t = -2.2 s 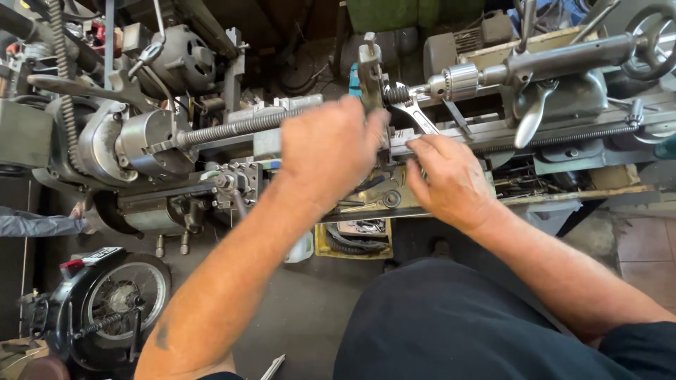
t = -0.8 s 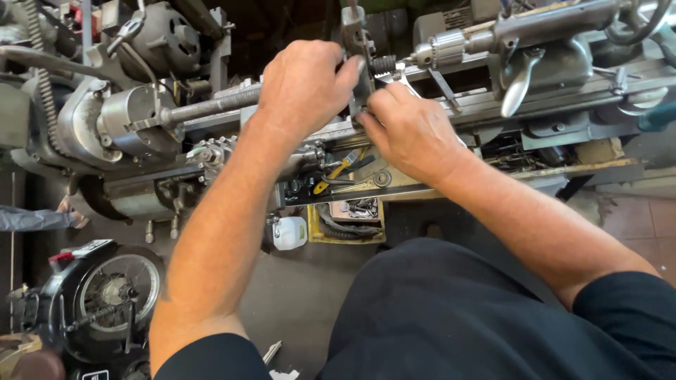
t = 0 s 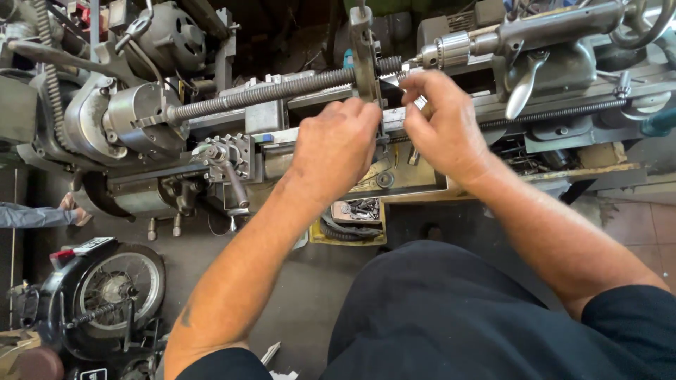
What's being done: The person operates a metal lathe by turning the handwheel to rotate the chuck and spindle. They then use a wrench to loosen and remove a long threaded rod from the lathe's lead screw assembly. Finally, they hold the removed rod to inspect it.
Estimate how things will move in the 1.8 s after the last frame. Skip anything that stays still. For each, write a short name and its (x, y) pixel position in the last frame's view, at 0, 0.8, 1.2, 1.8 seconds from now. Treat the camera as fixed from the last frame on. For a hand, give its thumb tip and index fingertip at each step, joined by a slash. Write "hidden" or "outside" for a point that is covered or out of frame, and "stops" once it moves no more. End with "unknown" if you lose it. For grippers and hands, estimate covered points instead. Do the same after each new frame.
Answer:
hinged metal steady rest: (363, 53) (354, 19) (350, 6) (358, 26)
small dark clamp bolt: hidden (413, 163) (496, 213) hidden
right hand: (413, 107)/(402, 84) (406, 172)/(399, 142) (477, 216)/(471, 199) (507, 261)/(502, 255)

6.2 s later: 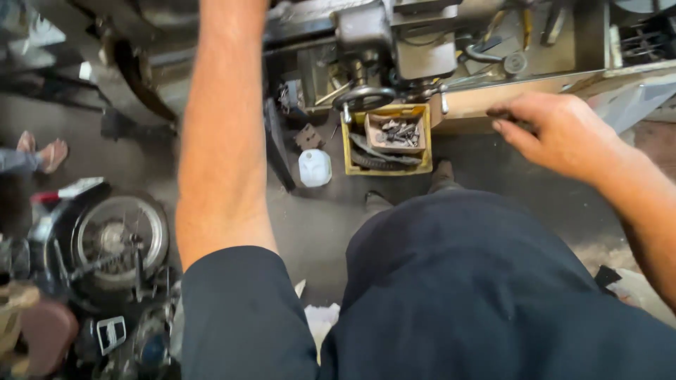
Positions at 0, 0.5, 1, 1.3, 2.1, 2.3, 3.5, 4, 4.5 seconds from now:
small dark clamp bolt: (512, 119) outside hidden hidden hidden hidden hidden hidden hidden
right hand: (505, 126)/(500, 109) outside (291, 25)/outside (285, 4)/outside outside outside outside outside outside

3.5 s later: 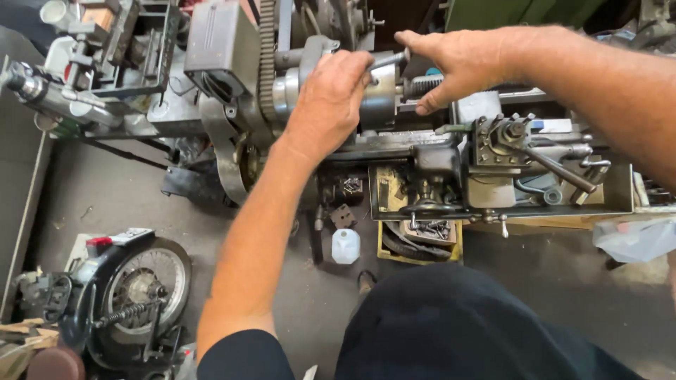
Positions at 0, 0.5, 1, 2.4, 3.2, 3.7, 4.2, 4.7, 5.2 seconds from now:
long threaded steel rod: (428, 83) (428, 83) (417, 81) (602, 63) (552, 78) (567, 77) (652, 53) (601, 47) (601, 138)
T-handle chuck key: (378, 62) (403, 69) (383, 36) (408, 70) (372, 58) (353, 51) (391, 60) (394, 55) (387, 88)
left hand: (365, 77)/(369, 70) (408, 76)/(373, 77) (381, 41)/(365, 71) (402, 79)/(388, 63) (382, 54)/(350, 83) (345, 72)/(319, 78) (369, 79)/(348, 84) (376, 86)/(362, 66) (390, 166)/(395, 141)
right hand: (419, 112)/(402, 30) (459, 82)/(426, 49) (423, 80)/(434, 47) (451, 94)/(467, 85) (434, 102)/(445, 89) (438, 101)/(454, 87) (513, 82)/(536, 71) (618, 79)/(617, 47) unknown

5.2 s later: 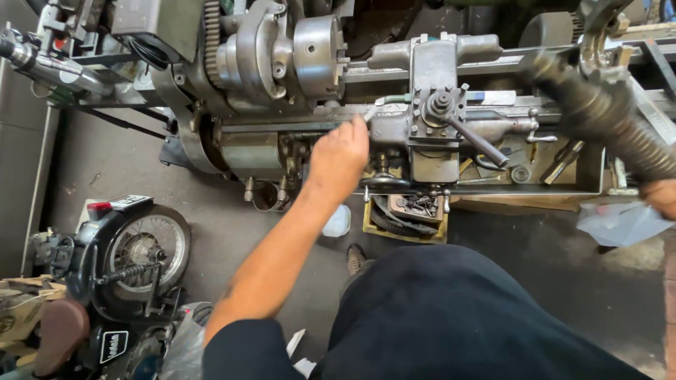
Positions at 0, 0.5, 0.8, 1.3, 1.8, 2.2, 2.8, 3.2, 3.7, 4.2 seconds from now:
long threaded steel rod: (558, 120) (545, 222) (417, 205) (94, 275) outside outside outside outside outside outside
T-handle chuck key: (344, 62) (351, 83) (343, 98) hidden hidden hidden hidden hidden hidden hidden
left hand: (353, 143)/(356, 118) (343, 115)/(342, 98) (351, 195)/(347, 168) (172, 282)/(174, 267) outside outside outside outside outside outside

